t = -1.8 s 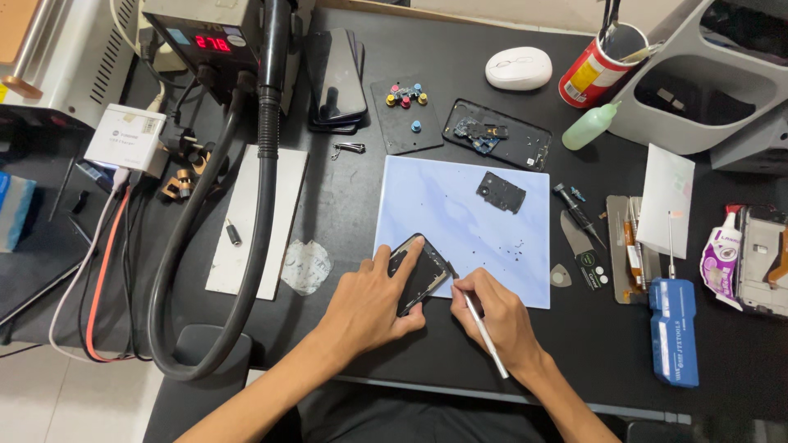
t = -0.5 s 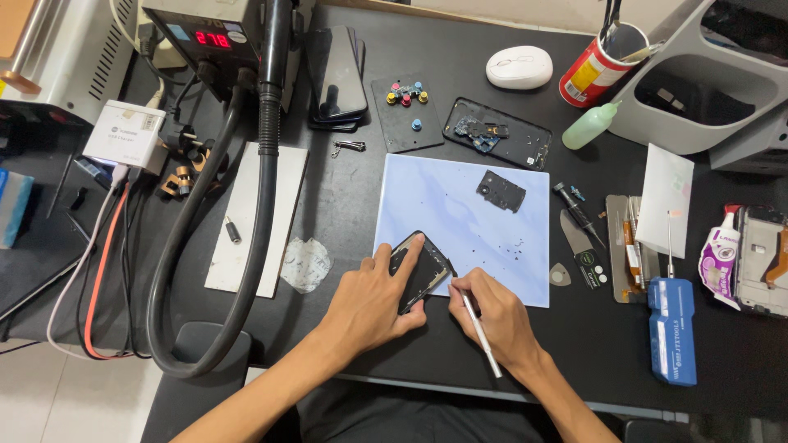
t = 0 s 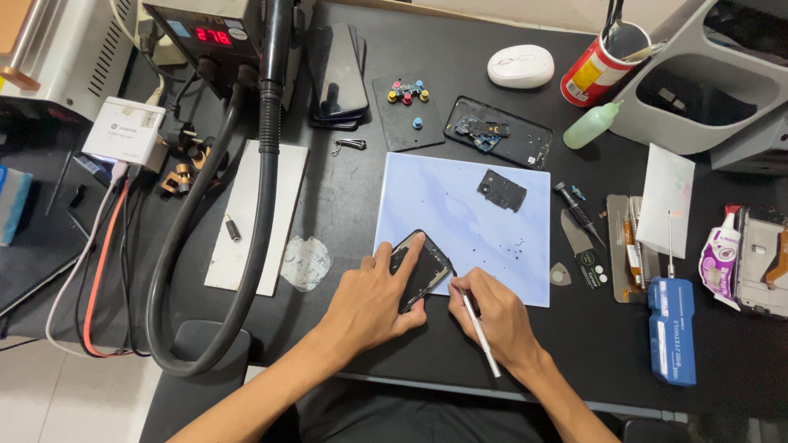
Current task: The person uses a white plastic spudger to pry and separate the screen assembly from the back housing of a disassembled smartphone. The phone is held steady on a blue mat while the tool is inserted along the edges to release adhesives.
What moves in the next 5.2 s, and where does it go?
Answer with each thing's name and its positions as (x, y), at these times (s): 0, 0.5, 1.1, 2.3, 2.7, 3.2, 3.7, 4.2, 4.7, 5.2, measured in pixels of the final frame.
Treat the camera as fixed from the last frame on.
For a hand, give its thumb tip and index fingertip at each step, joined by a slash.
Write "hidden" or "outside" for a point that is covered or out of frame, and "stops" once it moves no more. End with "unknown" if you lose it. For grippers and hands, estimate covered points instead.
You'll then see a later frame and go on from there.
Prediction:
silver-handled pry knife: (475, 322) (475, 322) (476, 323) (481, 318) (481, 317) (485, 320) (483, 319) (478, 313) (526, 306) (517, 308)
right hand: (451, 292)/(458, 286) (452, 292)/(460, 286) (452, 293)/(460, 286) (458, 296)/(464, 287) (458, 295)/(463, 284) (460, 295)/(466, 286) (459, 296)/(467, 287) (455, 290)/(461, 282) (504, 288)/(505, 287) (489, 287)/(492, 288)

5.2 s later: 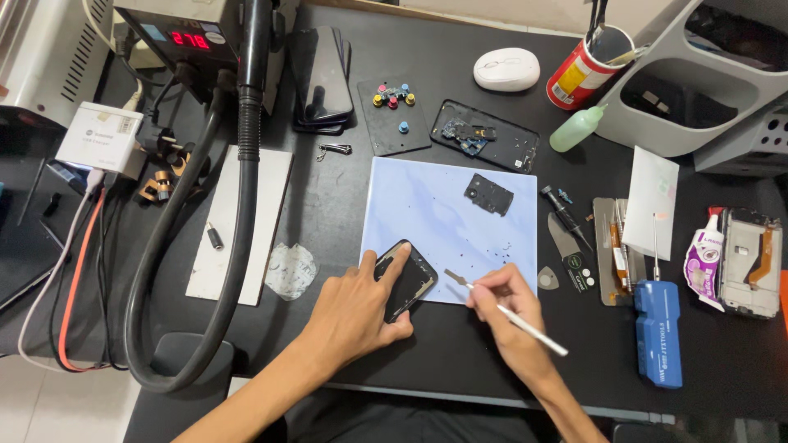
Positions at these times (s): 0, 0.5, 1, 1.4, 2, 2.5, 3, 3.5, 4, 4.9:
silver-handled pry knife: (506, 313) (484, 345) (480, 325) (471, 331) (472, 327) (470, 325) (469, 333) (469, 330) (473, 326) (481, 322)
black disassembled phone frame: (399, 284) (399, 284) (400, 285) (400, 285) (400, 285) (398, 286) (405, 299) stops
left hand: (403, 321)/(401, 242) (404, 320)/(400, 241) (405, 321)/(400, 242) (404, 321)/(400, 243) (405, 320)/(401, 242) (404, 322)/(401, 243) (411, 338)/(406, 267) (413, 337)/(411, 267) (411, 338)/(413, 264) (407, 332)/(402, 261)
right hand: (477, 292)/(481, 293) (460, 322)/(470, 318) (454, 304)/(458, 300) (448, 311)/(454, 300) (449, 309)/(452, 299) (446, 306)/(451, 298) (446, 310)/(451, 301) (446, 308)/(451, 299) (446, 302)/(453, 295) (457, 298)/(465, 293)

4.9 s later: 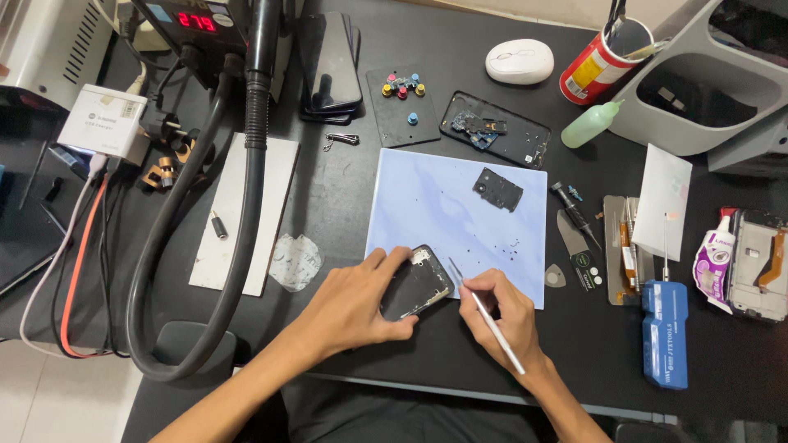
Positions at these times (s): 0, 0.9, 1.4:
silver-handled pry knife: (486, 316) (469, 317) (471, 312)
left hand: (411, 326)/(407, 253) (414, 331)/(416, 262) (411, 336)/(417, 267)
right hand: (463, 291)/(471, 287) (446, 292)/(455, 289) (444, 287)/(451, 282)

